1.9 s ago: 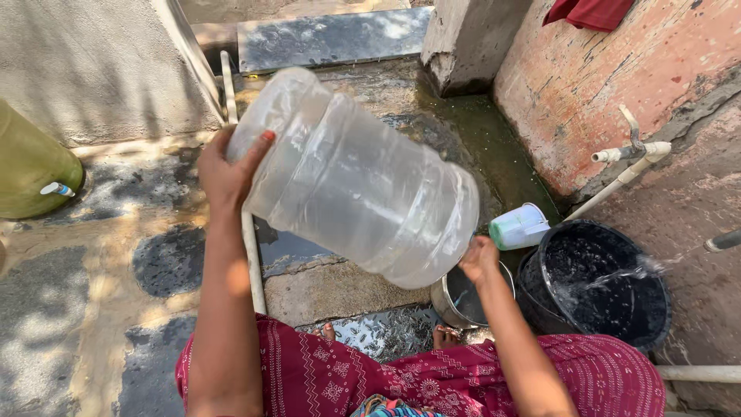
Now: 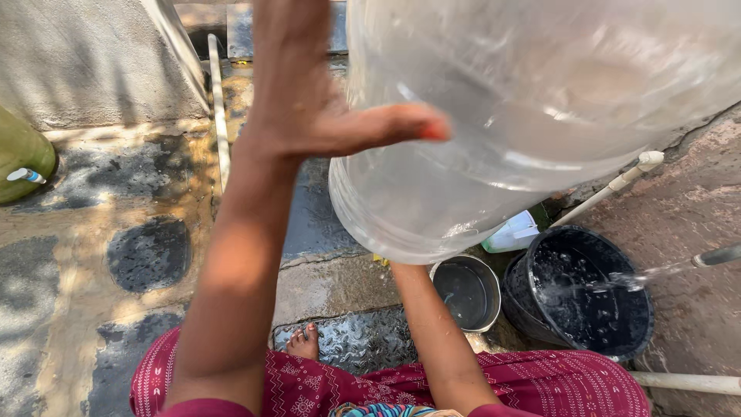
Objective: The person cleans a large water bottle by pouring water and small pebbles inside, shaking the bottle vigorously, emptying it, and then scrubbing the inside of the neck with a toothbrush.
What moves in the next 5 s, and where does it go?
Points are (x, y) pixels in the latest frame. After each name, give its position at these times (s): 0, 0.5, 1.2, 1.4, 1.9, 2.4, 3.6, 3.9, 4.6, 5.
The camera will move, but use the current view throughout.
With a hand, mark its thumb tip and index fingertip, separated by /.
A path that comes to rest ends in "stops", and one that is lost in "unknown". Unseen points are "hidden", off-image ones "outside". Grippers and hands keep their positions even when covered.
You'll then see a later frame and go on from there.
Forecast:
large clear water bottle: (498, 110) (561, 108) (562, 121) (562, 139) (557, 134) (605, 172) (658, 168) (614, 162) (617, 145) (634, 136)
left hand: (398, 142)/outside (487, 220)/(424, 159) (491, 212)/(433, 161) (505, 241)/(447, 186) (535, 236)/(482, 183) (537, 269)/(492, 215) (575, 247)/(545, 208) (553, 265)/(527, 230) (575, 245)/(555, 218) (557, 235)/(543, 216)
right hand: (403, 184)/(392, 175) (457, 187)/(447, 177) (472, 186)/(464, 175) (485, 201)/(476, 190) (508, 198)/(501, 187) (517, 236)/(510, 223) (574, 214)/(568, 200) (535, 226)/(532, 215) (565, 230)/(558, 216) (554, 207)/(550, 197)

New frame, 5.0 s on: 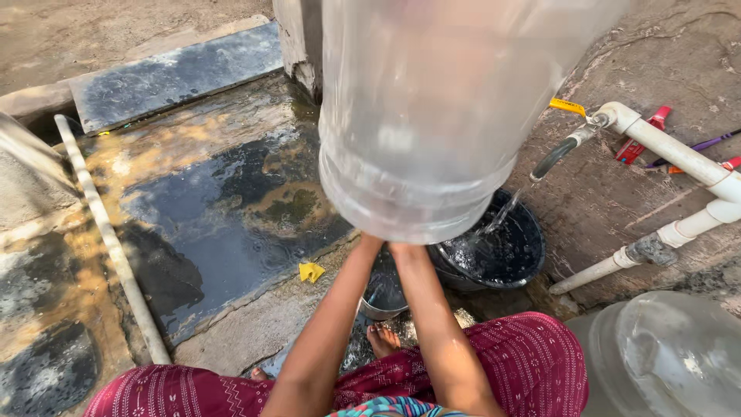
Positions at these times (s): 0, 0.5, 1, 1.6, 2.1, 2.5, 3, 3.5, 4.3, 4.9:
large clear water bottle: (440, 110) (414, 96) (394, 150) (187, 195) (214, 242) (213, 232) (206, 249) stops
white plastic mug: hidden (404, 208) (404, 208) (404, 208) (404, 208) (404, 208) (391, 203) (496, 243) (434, 189) (205, 144)
yellow tap handle: (567, 107) (567, 107) (567, 107) (544, 108) (527, 97) stops
left hand: (411, 207)/(398, 196) (412, 195)/(392, 186) (403, 198)/(384, 184) (296, 157)/(291, 146) (188, 221)/(228, 207) (178, 222)/(226, 202) (140, 220)/(205, 182) (100, 240)/(124, 236) (213, 220)/(152, 207) (233, 220)/(176, 210)
right hand: (393, 187)/(395, 179) (389, 186)/(394, 182) (382, 179)/(388, 174) (480, 129)/(535, 116) (413, 158)/(436, 132) (398, 192)/(400, 157) (393, 201)/(400, 195) (484, 250)/(481, 242) (441, 205)/(456, 196) (246, 182)/(254, 168)

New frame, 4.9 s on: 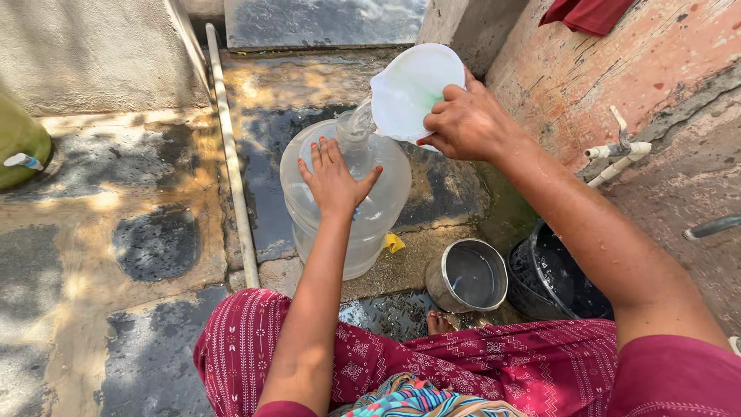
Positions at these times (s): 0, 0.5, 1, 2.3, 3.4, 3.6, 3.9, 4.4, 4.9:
large clear water bottle: (347, 195) (347, 195) (347, 195) (345, 184) (424, 155) (363, 137) (413, 136) (442, 118) (382, 162)
white plastic mug: (417, 93) (417, 71) (417, 66) (560, 200) (513, 225) stops
left hand: (378, 171)/(329, 141) (364, 172)/(334, 147) (370, 175)/(332, 145) (305, 162)/(275, 155) (324, 237)/(337, 234) (287, 246)/(296, 234) (305, 231)/(319, 215) (315, 87)/(291, 74) (284, 131)/(253, 128)
right hand: (426, 143)/(438, 131) (424, 125)/(438, 112) (425, 108)/(435, 112) (563, 221)/(570, 217) (468, 57)/(485, 42) unknown

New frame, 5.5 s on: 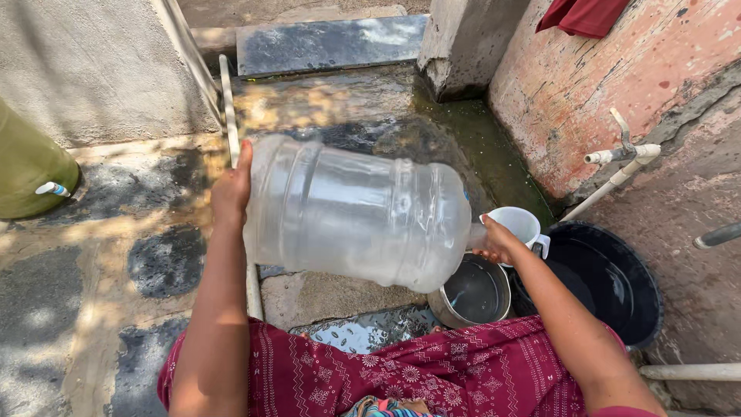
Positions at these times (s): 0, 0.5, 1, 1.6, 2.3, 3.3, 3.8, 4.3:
large clear water bottle: (357, 214) (360, 138) (354, 192) (365, 224) (361, 191) (355, 227) (377, 138) (370, 206)
left hand: (242, 139)/(237, 168) (160, 144)/(207, 127) (193, 151)/(212, 181) (228, 160)/(235, 168) (210, 160)/(225, 159) (260, 176)/(240, 194) (207, 165)/(214, 142) (264, 176)/(246, 201)
right hand: (484, 209)/(469, 232) (524, 167)/(501, 161) (499, 184)/(481, 195) (491, 204)/(482, 226) (500, 185)/(486, 200) (486, 206)/(476, 234) (557, 162)/(537, 153) (515, 181)/(506, 194)

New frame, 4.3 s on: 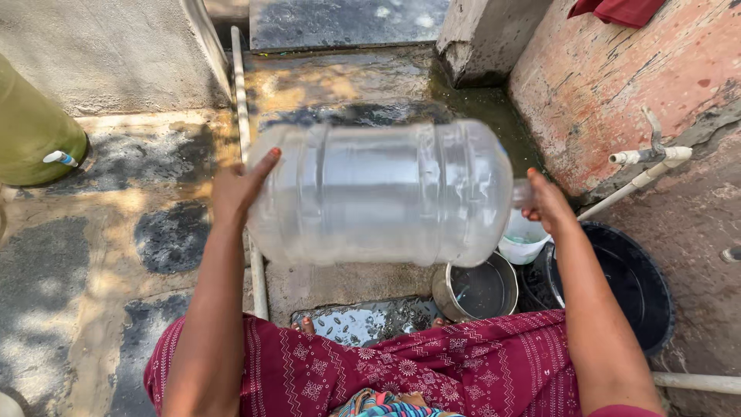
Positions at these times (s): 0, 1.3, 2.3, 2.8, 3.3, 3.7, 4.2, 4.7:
large clear water bottle: (380, 193) (406, 134) (436, 145) (458, 105) (468, 87) (473, 78) (461, 67) (554, 117)
left hand: (271, 159)/(252, 184) (274, 166)/(251, 122) (466, 129)/(424, 2) unknown
right hand: (534, 172)/(523, 186) (574, 160)/(552, 151) unknown

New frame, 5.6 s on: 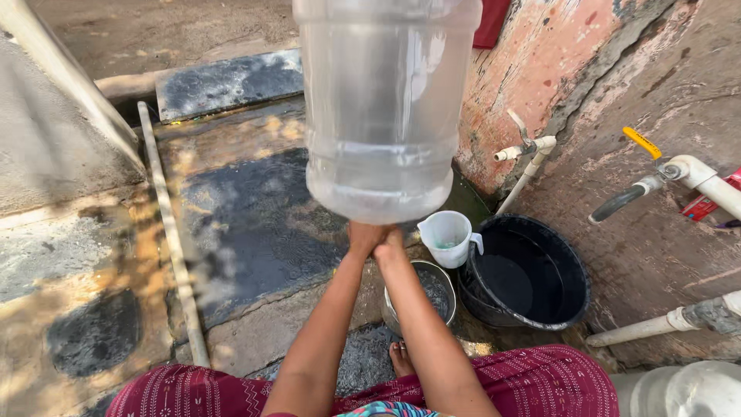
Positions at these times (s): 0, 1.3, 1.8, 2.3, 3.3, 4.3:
large clear water bottle: (384, 110) (403, 138) (354, 99) (326, 74) (356, 65) (380, 32)
left hand: (394, 218)/(371, 204) (355, 228)/(357, 208) (306, 221)/(326, 207) (299, 215)/(315, 200) (296, 231)/(311, 216) (309, 243)/(325, 229)

